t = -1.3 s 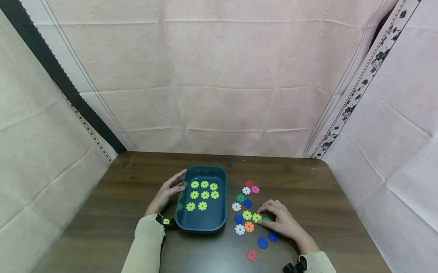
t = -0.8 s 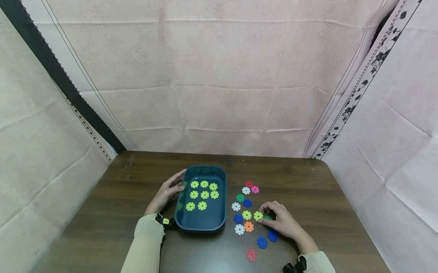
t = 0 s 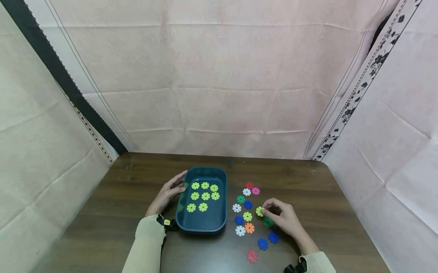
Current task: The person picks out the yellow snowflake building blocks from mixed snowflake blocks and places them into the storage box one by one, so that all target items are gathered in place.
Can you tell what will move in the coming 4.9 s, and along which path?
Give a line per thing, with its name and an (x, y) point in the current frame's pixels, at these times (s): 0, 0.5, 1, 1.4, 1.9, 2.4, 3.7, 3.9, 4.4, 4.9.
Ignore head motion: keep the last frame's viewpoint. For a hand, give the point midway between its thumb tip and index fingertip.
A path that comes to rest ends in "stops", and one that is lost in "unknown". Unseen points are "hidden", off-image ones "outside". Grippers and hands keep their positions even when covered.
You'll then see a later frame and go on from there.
yellow snowflake block: (260, 212) (255, 207) (237, 199) (217, 199) (213, 204) stops
right hand: (261, 209) (257, 206) (237, 198) (214, 198) (209, 203) (206, 198) (221, 190) (226, 189) (235, 189) (249, 198)

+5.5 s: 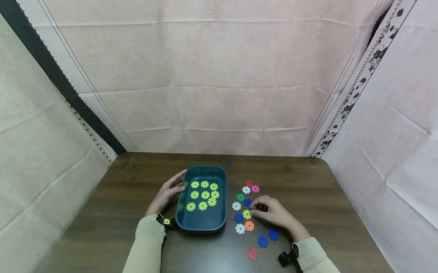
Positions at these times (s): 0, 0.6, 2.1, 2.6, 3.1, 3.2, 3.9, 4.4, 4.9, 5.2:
yellow snowflake block: (247, 215) (247, 214) (249, 213) (249, 214) (249, 209) (247, 210) (221, 199) (198, 209) (191, 219) (191, 219)
right hand: (250, 211) (246, 214) (248, 213) (249, 212) (248, 208) (247, 208) (217, 198) (192, 206) (188, 212) (187, 211)

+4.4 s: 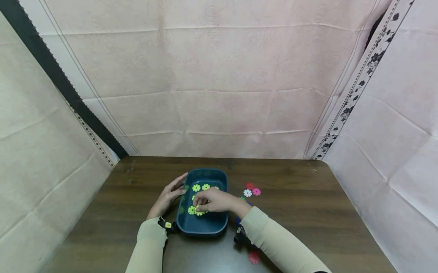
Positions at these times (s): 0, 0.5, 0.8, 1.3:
yellow snowflake block: (199, 212) (192, 222) stops

